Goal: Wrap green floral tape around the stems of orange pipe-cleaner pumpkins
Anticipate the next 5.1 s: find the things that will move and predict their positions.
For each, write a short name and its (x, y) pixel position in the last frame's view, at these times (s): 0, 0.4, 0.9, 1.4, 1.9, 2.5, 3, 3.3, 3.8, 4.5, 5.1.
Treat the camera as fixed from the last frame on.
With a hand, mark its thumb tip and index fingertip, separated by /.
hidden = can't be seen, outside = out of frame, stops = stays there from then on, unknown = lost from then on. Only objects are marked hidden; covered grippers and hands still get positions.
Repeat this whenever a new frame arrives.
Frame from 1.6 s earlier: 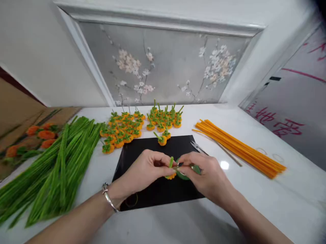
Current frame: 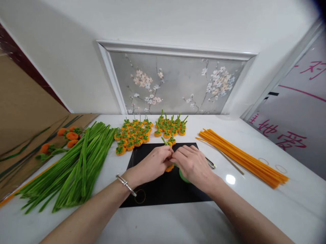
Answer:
orange pipe-cleaner pumpkin: (170, 167) (168, 167) (167, 160) (167, 165) (169, 157) (168, 158) (170, 161) (164, 160) (168, 164) (163, 164) (164, 172)
left hand: (172, 160)/(172, 167) (173, 161)/(166, 164) (176, 168)/(172, 164) (172, 164)/(174, 164) (173, 160)/(174, 158) (179, 166)/(175, 161) (173, 156)/(174, 160) (178, 167)/(171, 166) (173, 164)/(167, 165) (170, 161)/(162, 164) (171, 170)/(168, 174)
right hand: (174, 157)/(174, 161) (172, 164)/(175, 165) (175, 161)/(178, 166) (176, 161)/(169, 161) (179, 157)/(175, 158) (177, 158)/(177, 162) (179, 158)/(177, 163) (177, 162)/(175, 164) (177, 159)/(176, 163) (181, 157)/(180, 162) (174, 163)/(174, 169)

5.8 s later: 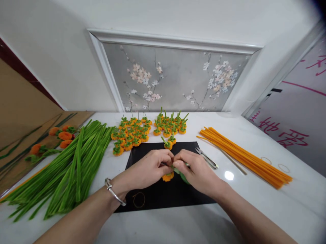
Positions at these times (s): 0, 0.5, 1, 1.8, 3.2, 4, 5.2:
orange pipe-cleaner pumpkin: (168, 176) (170, 176) (172, 164) (165, 161) (166, 174) (168, 170) (166, 171)
left hand: (171, 168)/(171, 177) (174, 171)/(170, 178) (178, 174)/(178, 161) (170, 162)/(175, 164) (175, 168)/(168, 172) (177, 158)/(175, 167) (175, 161)/(168, 168)
right hand: (174, 162)/(176, 168) (173, 170)/(174, 167) (178, 158)/(178, 160) (177, 161)/(177, 164) (179, 163)/(169, 152) (181, 160)/(176, 166) (182, 159)/(174, 151)

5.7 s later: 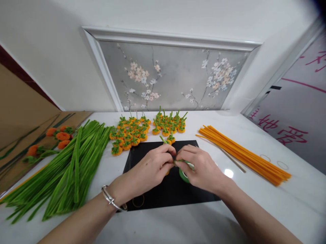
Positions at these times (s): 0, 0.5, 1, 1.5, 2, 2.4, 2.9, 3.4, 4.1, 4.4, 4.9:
orange pipe-cleaner pumpkin: (168, 171) (167, 173) (167, 176) (166, 176) (162, 173) (163, 178) (165, 181) (166, 163) (167, 173) (164, 177) (163, 177)
left hand: (172, 161)/(173, 172) (177, 160)/(172, 171) (178, 166)/(171, 175) (177, 164)/(171, 177) (172, 168)/(168, 171) (174, 171)/(173, 177) (177, 172)/(174, 179) (180, 170)/(178, 158) (174, 168)/(181, 157) (179, 171)/(178, 161) (176, 169)/(172, 169)
right hand: (179, 161)/(177, 167) (176, 163)/(178, 163) (174, 167)/(176, 163) (176, 167)/(176, 170) (182, 168)/(179, 160) (173, 168)/(174, 166) (178, 167)/(175, 172) (182, 160)/(179, 165) (178, 164)/(178, 170) (178, 167)/(176, 173) (178, 165)/(173, 159)

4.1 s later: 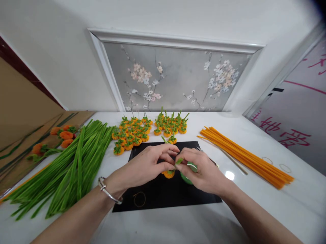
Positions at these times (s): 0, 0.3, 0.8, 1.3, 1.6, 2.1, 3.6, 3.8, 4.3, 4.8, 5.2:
orange pipe-cleaner pumpkin: (169, 173) (166, 177) (165, 177) (165, 173) (164, 175) (167, 176) (166, 179) (164, 168) (167, 174) stops
left hand: (176, 168)/(183, 157) (181, 171)/(180, 162) (178, 169)/(174, 169) (177, 165)/(172, 160) (177, 169)/(174, 161) (176, 169)/(173, 166) (179, 173)/(179, 153) (174, 168)/(178, 152) (176, 167)/(178, 151) (177, 168)/(177, 153) (180, 166)/(179, 155)
right hand: (180, 165)/(180, 171) (180, 167)/(178, 173) (180, 165)/(175, 159) (182, 164)/(174, 150) (179, 164)/(174, 155) (180, 164)/(174, 156) (180, 165)/(177, 167) stops

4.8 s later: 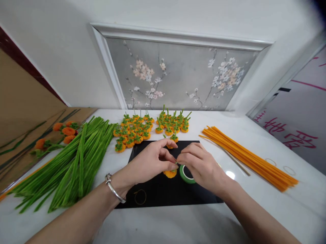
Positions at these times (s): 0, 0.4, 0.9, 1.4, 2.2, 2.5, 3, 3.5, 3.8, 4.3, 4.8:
orange pipe-cleaner pumpkin: (170, 172) (170, 174) (166, 162) (165, 167) (163, 176) (162, 159) (164, 176) (164, 177) (165, 177) (164, 173) (165, 175)
left hand: (178, 167)/(178, 151) (181, 164)/(180, 153) (172, 160)/(180, 153) (174, 168)/(177, 156) (179, 169)/(175, 160) (172, 161)/(173, 167) (177, 165)/(177, 175) (172, 163)/(179, 161) (180, 170)/(180, 162) (182, 166)/(177, 162) (174, 163)/(178, 155)
right hand: (186, 159)/(177, 165) (187, 159)/(178, 165) (182, 159)/(178, 167) (179, 160)/(173, 164) (182, 159)/(177, 164) (182, 161)/(179, 166) (183, 161)/(178, 166) (183, 159)/(179, 164) (181, 164)/(178, 168) (184, 159)/(179, 164) (182, 159)/(179, 164)

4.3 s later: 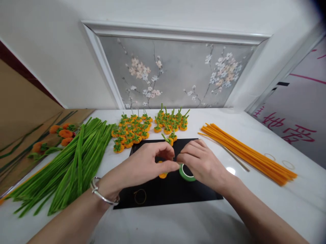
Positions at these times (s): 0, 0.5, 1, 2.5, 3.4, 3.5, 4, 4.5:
orange pipe-cleaner pumpkin: (162, 173) (164, 174) (163, 177) (160, 176) (158, 181) (159, 182) (158, 183) (158, 175)
small metal snips: (208, 156) (208, 156) (208, 156) (208, 156) (208, 156) (208, 156) (208, 156) (203, 150)
left hand: (180, 165)/(175, 161) (173, 162)/(176, 154) (177, 166)/(177, 158) (171, 168)/(178, 160) (176, 174)/(179, 162) (176, 175)/(179, 162) (176, 176)/(178, 160) (173, 163)/(172, 156)
right hand: (183, 158)/(177, 163) (180, 158)/(178, 163) (183, 158)/(178, 166) (178, 164)/(177, 170) (177, 167)/(181, 175) (177, 166)/(181, 175) (175, 165)/(181, 175) (195, 140)/(194, 141)

